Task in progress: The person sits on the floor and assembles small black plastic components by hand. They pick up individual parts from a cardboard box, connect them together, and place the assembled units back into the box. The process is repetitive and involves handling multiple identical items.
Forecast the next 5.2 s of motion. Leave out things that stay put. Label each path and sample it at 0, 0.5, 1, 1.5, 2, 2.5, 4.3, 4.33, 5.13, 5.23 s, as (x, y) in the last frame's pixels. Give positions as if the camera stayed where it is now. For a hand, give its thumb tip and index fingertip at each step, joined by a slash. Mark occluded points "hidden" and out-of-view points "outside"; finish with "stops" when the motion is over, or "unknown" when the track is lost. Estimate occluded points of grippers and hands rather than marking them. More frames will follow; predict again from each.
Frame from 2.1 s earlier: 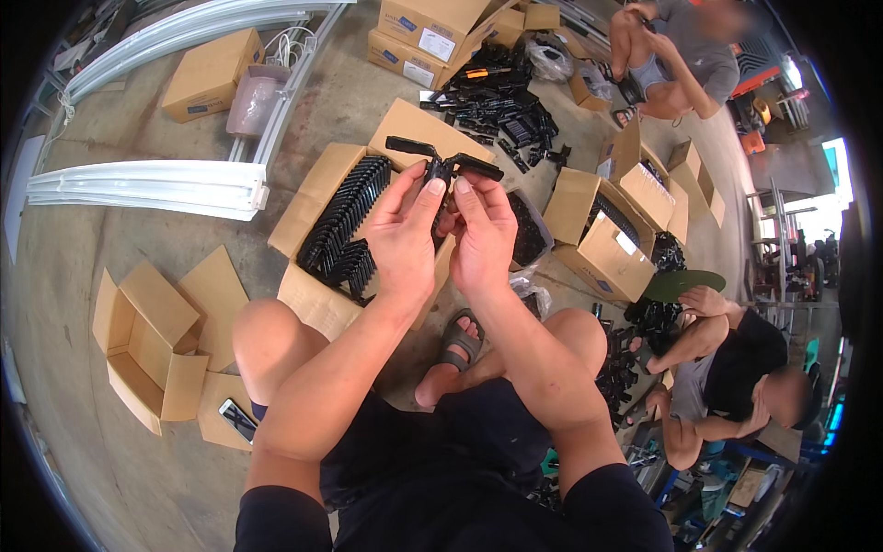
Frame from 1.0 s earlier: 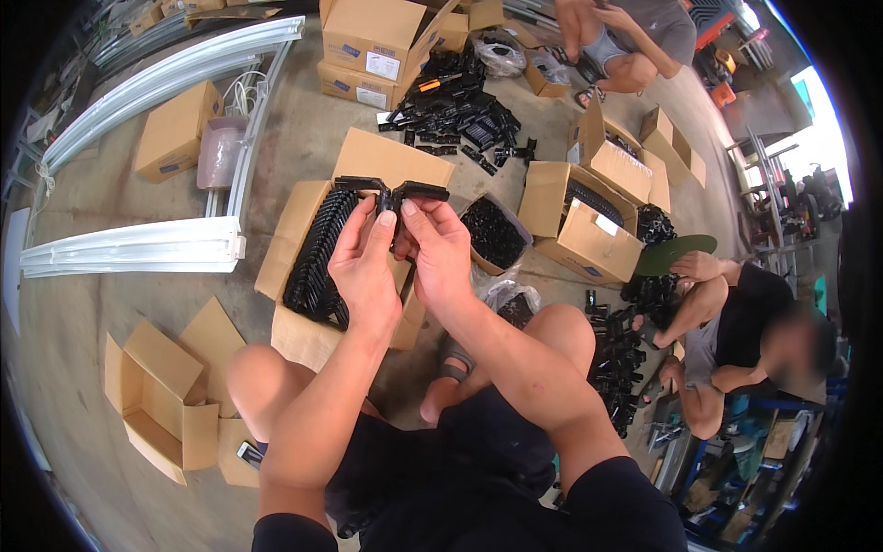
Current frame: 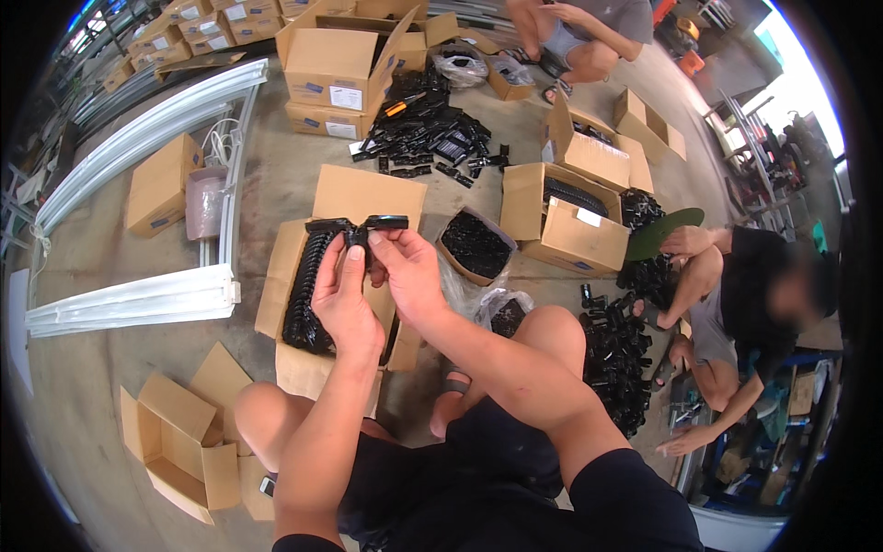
black angled pipe clamp pair: (357, 232) (360, 231) (356, 232) (337, 261) (359, 285) (351, 290) (364, 325) stops
left hand: (352, 250)/(343, 234) (357, 252)/(348, 234) (353, 252)/(344, 235) (332, 278)/(327, 267) (359, 308)/(352, 286) (358, 313)/(350, 293) (383, 343)/(384, 326) (381, 341)/(383, 325) (376, 342)/(378, 336) (377, 344)/(379, 337)
right hand: (374, 234)/(373, 237) (381, 233)/(379, 234) (374, 230)/(372, 242) (377, 284)/(384, 270) (365, 291)/(364, 284) (360, 296)/(361, 289) (373, 327)/(378, 313) (371, 325)/(377, 312) (365, 328)/(374, 321) (367, 333)/(376, 320)

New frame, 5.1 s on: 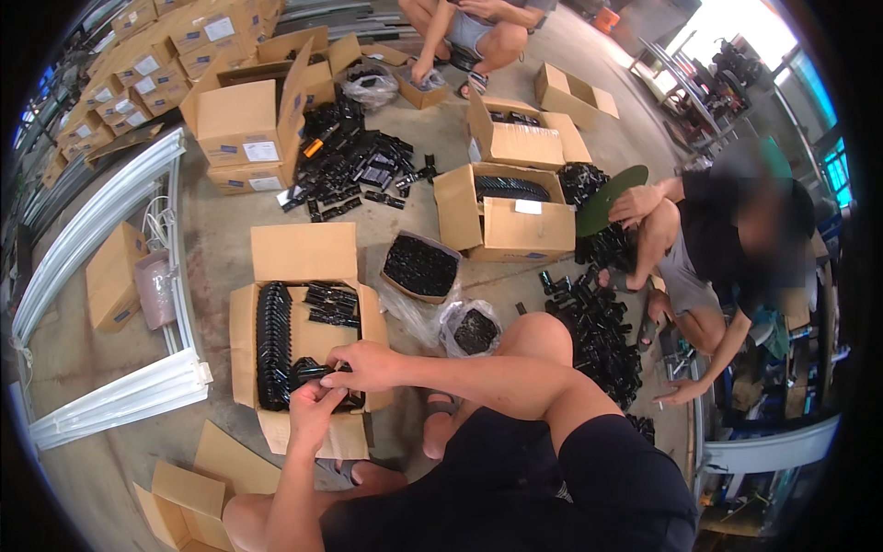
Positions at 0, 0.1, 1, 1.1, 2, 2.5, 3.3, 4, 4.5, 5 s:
left hand: (343, 390)/(343, 384) (345, 392)/(344, 384) (348, 397)/(348, 385) (348, 396)/(348, 386) (350, 401)/(348, 391) (343, 400)/(342, 388) (348, 405)/(347, 392) (350, 410)/(350, 398) (355, 410)/(352, 396) (344, 407)/(345, 394)
right hand: (327, 381)/(335, 370) (331, 385)/(337, 369) (337, 395)/(340, 373) (337, 396)/(342, 374) (338, 400)/(340, 379) (332, 393)/(336, 374) (334, 396)/(338, 380) (337, 400)/(338, 384) (337, 397)/(343, 383) (331, 402)/(334, 383)

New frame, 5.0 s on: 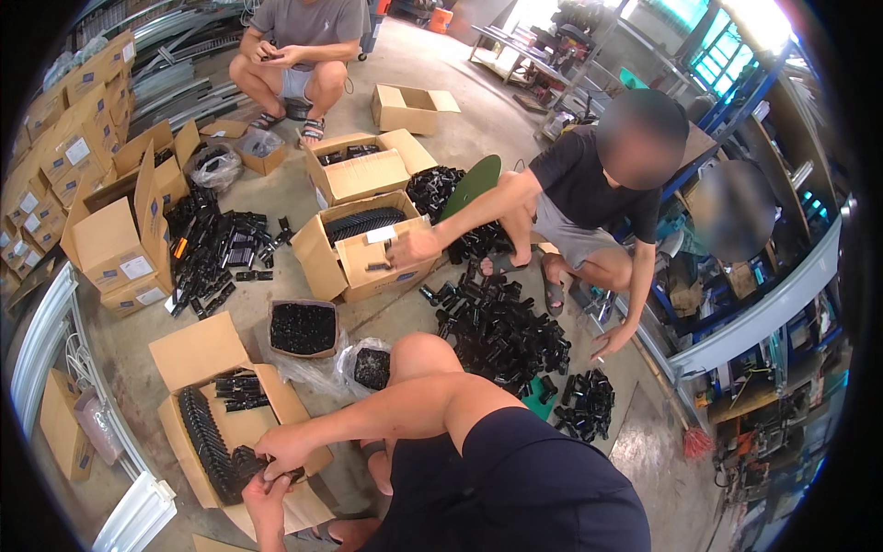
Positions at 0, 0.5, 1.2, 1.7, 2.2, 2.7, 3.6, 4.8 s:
left hand: (285, 480)/(280, 469) (266, 470)/(270, 473) (187, 410)/(177, 389) (151, 382)/(131, 352) (161, 356)/(163, 316) (168, 350)/(175, 310) (51, 301)/(88, 265) (113, 398)/(84, 351)
right hand: (271, 479)/(268, 462) (213, 347)/(200, 350) (188, 345)/(175, 315) (190, 382)/(181, 342) (197, 402)/(184, 368) (200, 400)/(188, 367) (178, 358)/(213, 260) (136, 383)/(107, 315)

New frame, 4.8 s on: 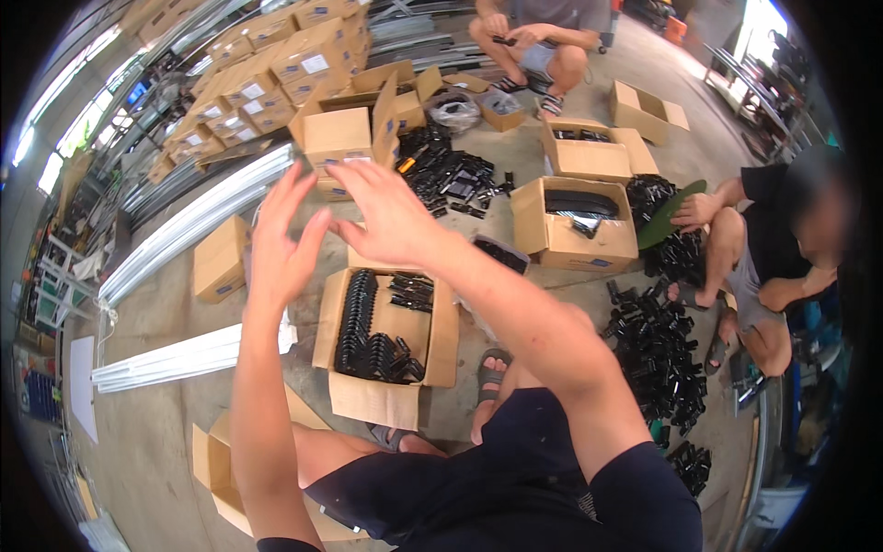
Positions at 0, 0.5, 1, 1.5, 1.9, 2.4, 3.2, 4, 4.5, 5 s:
black angled pipe clamp pair: (402, 357) (402, 357) (402, 357) (402, 357) (402, 357) (402, 357) (407, 360) (371, 322) (368, 313) (370, 304)
left hand: (318, 215)/(310, 177) (259, 150)/(229, 108) (315, 232)/(290, 201) (319, 244)/(300, 215) (341, 356)/(336, 343) (362, 376)/(354, 363) (370, 376)/(363, 367) (369, 326)/(378, 322) (372, 324)/(375, 317) (376, 314)/(378, 299)
right hand: (343, 217)/(343, 162) (301, 157)/(296, 83) (394, 210)/(405, 155) (407, 213)/(418, 169) (433, 320)/(435, 299) (439, 352)/(443, 340) (423, 362)/(417, 354) (383, 329)/(368, 307) (386, 317)/(379, 296) (395, 307)/(386, 288)

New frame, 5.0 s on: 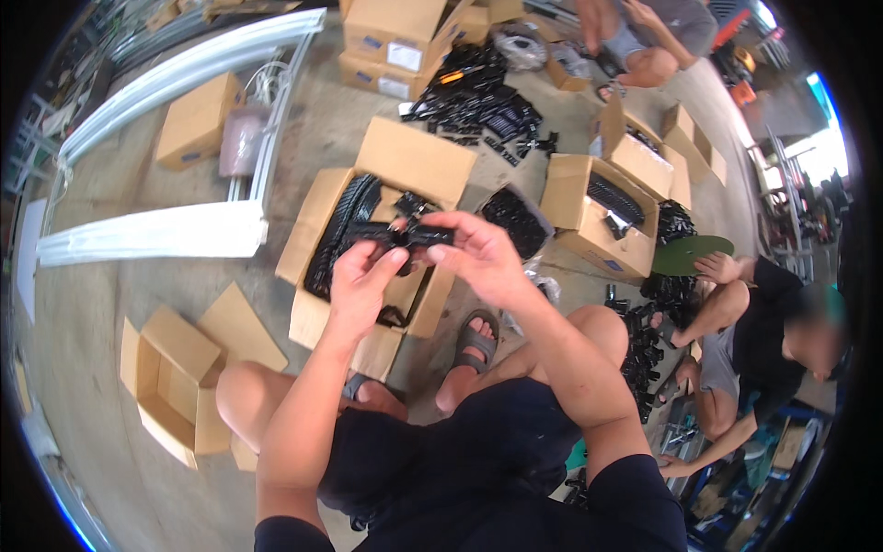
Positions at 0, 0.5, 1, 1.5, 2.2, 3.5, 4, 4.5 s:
black angled pipe clamp pair: (399, 237) (384, 226) (356, 219) (323, 227) (359, 236) (429, 358) (422, 281) (411, 281)
black pipe clamp half: (418, 233) (418, 233) (418, 233) (420, 224) (414, 207) (435, 361) (429, 265) (422, 273)
left hand: (398, 251)/(401, 229) (376, 234)/(386, 214) (329, 225)/(348, 203) (298, 226)/(318, 203) (351, 239)/(365, 214) (418, 375)/(468, 342) (434, 289)/(430, 242) (417, 270)/(433, 247)
right hand: (433, 253)/(425, 221) (468, 205)/(450, 196) (504, 174)/(497, 174) (425, 243)/(430, 240) (449, 194)/(430, 194) (472, 340)/(411, 299) (444, 255)/(435, 226) (430, 263)/(419, 227)

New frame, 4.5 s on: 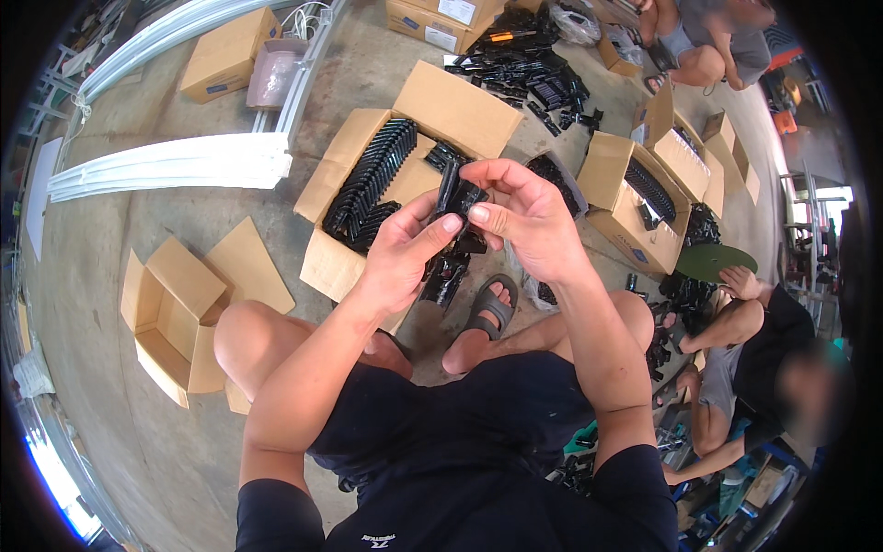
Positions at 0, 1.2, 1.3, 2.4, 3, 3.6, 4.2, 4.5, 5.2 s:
black angled pipe clamp pair: (448, 228) (457, 223) (457, 224) (460, 230) (454, 221) (450, 220) (453, 223) (461, 215) (433, 217)
black pipe clamp half: (462, 221) (462, 210) (462, 211) (451, 224) (450, 204) (435, 214) (440, 209) (465, 197) (418, 224)
small black bolt: hidden hidden hidden hidden hidden hidden hidden (599, 125) (456, 215)
left hand: (457, 216)/(475, 196) (471, 241)/(464, 176) (468, 239)/(461, 179) (459, 221)/(463, 199) (441, 206)/(462, 185) (447, 216)/(448, 196) (449, 208)/(450, 189) (462, 203)/(466, 182) (433, 235)/(423, 204)
right hand: (473, 211)/(464, 171) (474, 212)/(466, 174) (474, 211)/(465, 175) (466, 198)/(464, 173) (596, 163)/(591, 139) (527, 199)/(534, 195) (544, 182)/(545, 181) (603, 125)/(598, 128) (467, 221)/(465, 204)

